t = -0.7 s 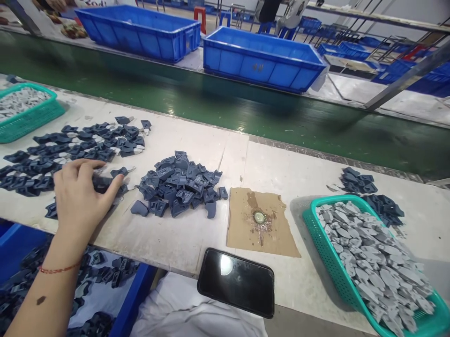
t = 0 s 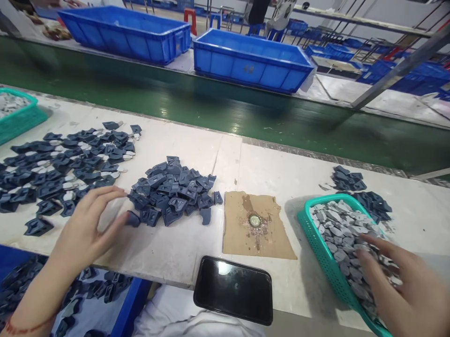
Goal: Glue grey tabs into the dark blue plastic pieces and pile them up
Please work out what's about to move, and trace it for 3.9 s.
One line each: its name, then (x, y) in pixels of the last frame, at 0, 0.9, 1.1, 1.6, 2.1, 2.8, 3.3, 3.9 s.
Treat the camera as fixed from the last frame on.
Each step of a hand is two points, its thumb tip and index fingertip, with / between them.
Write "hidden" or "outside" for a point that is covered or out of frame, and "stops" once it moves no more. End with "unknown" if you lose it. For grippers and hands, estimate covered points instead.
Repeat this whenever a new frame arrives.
dark blue plastic piece: (132, 219) (152, 230) (185, 235) (213, 232) (215, 230) (214, 230) (218, 235) (221, 237)
grey tab: hidden hidden (327, 227) (289, 229) (265, 218) (263, 220) (266, 221) (236, 232)
left hand: (124, 209)/(129, 197) (156, 230)/(156, 227) (189, 238)/(192, 233) (218, 234)/(224, 227) (217, 233)/(223, 227) (218, 233)/(223, 226) (221, 235)/(228, 239) (226, 239)/(230, 242)

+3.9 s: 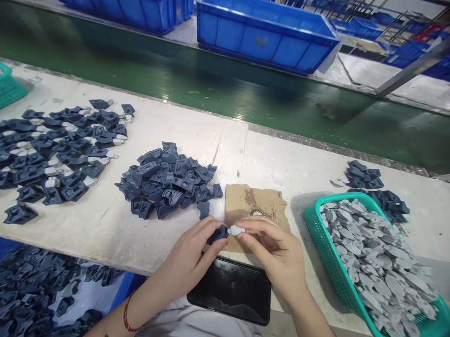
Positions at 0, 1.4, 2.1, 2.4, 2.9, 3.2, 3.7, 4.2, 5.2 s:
dark blue plastic piece: (219, 234) (216, 234) (201, 253) (192, 258) (71, 201) (72, 202) stops
grey tab: (236, 230) (228, 231) (208, 254) (196, 261) (83, 187) (85, 190) (88, 194) (91, 198) (91, 198)
dark blue plastic piece: hidden hidden hidden hidden hidden hidden (137, 205) (146, 219) (221, 234)
grey tab: hidden hidden hidden hidden hidden (333, 222) (286, 216) (284, 218) (287, 223)
left hand: (225, 237)/(229, 240) (223, 237)/(228, 238) (223, 248)/(209, 260) (213, 250)/(199, 269) (101, 195)/(97, 186) (107, 196)/(109, 174) (128, 201)/(132, 198) (140, 220)/(151, 207) (223, 239)/(223, 231)
right hand: (239, 232)/(234, 229) (229, 231)/(225, 235) (336, 225)/(330, 225) (324, 219)/(318, 225) (324, 228)/(320, 227) (330, 227)/(329, 223) (287, 218)/(287, 211) (284, 217)/(284, 216) (290, 218)/(284, 218)

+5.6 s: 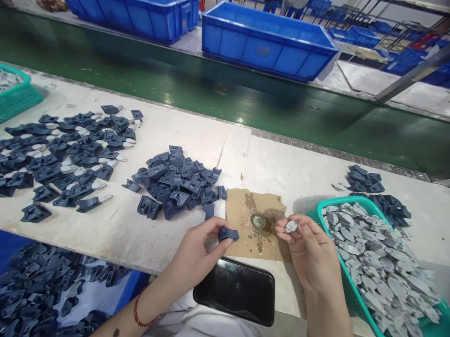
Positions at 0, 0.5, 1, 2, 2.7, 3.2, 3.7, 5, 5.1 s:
dark blue plastic piece: (229, 234) (226, 233) (227, 231) (227, 234) (227, 238) (228, 239) (229, 239) (220, 236) (220, 235)
grey tab: (291, 227) (289, 225) (288, 226) (288, 228) (270, 221) (265, 218) (265, 219) (268, 221) (269, 222)
left hand: (229, 238)/(233, 234) (229, 239)/(225, 235) (226, 234)/(232, 228) (229, 238)/(229, 233) (233, 240)/(238, 239) (234, 243)/(239, 242) (233, 243)/(238, 245) (231, 241)/(229, 235) (229, 239)/(229, 236)
right hand: (296, 219)/(290, 220) (293, 217)/(288, 220) (285, 222)/(275, 220) (290, 215)/(275, 232) (269, 212)/(275, 228) (269, 214)/(266, 220) (265, 218)/(263, 224) (274, 215)/(270, 221) (275, 215)/(272, 223)

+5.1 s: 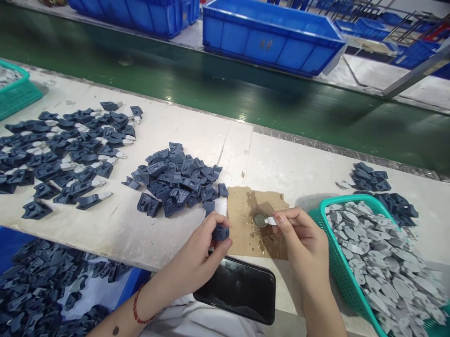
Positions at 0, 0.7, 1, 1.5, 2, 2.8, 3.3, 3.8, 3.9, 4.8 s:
dark blue plastic piece: (220, 233) (225, 237) (224, 237) (219, 242) (218, 268) (96, 186) (100, 183) stops
grey tab: (271, 220) (238, 232) (235, 231) (229, 237) (229, 264) (108, 189) hidden hidden hidden (112, 176)
dark blue plastic piece: (131, 183) (131, 183) (131, 183) (131, 183) (131, 183) (131, 183) (131, 183) (133, 188) (133, 187) (223, 228)
grey tab: hidden hidden hidden hidden hidden hidden hidden (367, 249) (337, 250) (278, 230)
left hand: (229, 237)/(230, 235) (233, 238)/(230, 248) (233, 240)/(232, 246) (231, 242)/(231, 250) (237, 269)/(235, 286) (106, 194)/(110, 184) (116, 177)/(114, 164) (135, 190)/(135, 174) (132, 191)/(131, 177) (230, 235)/(230, 227)
right hand: (277, 214)/(273, 221) (241, 225)/(240, 238) (239, 226)/(238, 239) (231, 229)/(233, 245) (232, 251)/(234, 276) unknown

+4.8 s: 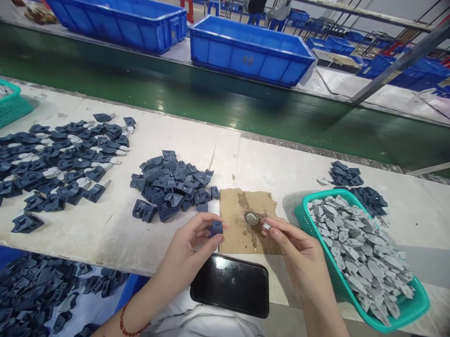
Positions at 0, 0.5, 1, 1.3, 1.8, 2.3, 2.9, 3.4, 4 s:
dark blue plastic piece: (217, 227) (224, 228) (225, 230) (225, 231) (225, 231) (226, 233) (266, 187) (268, 177) (268, 177)
grey tab: (267, 227) (260, 217) (255, 218) (255, 218) (261, 220) (265, 220) (266, 220) stops
left hand: (223, 233)/(223, 226) (227, 233)/(231, 227) (227, 234)/(234, 229) (228, 236)/(234, 229) (230, 235)/(234, 228) (229, 236)/(235, 229) (278, 215)/(257, 176) (268, 175)/(276, 156) (212, 197)/(217, 197)
right hand: (270, 227)/(266, 221) (263, 221)/(256, 216) (259, 224)/(257, 224) (259, 223)/(256, 223) (262, 222)/(263, 215) (266, 221)/(267, 217) (272, 220)/(272, 216) stops

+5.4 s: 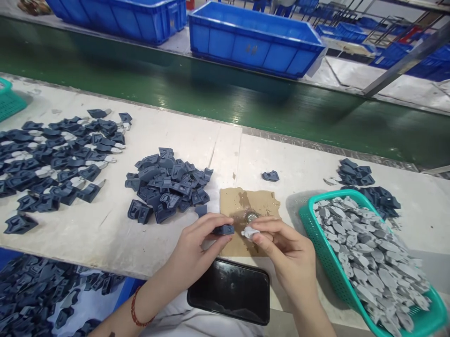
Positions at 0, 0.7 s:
grey tab: (250, 232) (234, 231)
right hand: (251, 233)/(252, 232) (237, 234)/(236, 238)

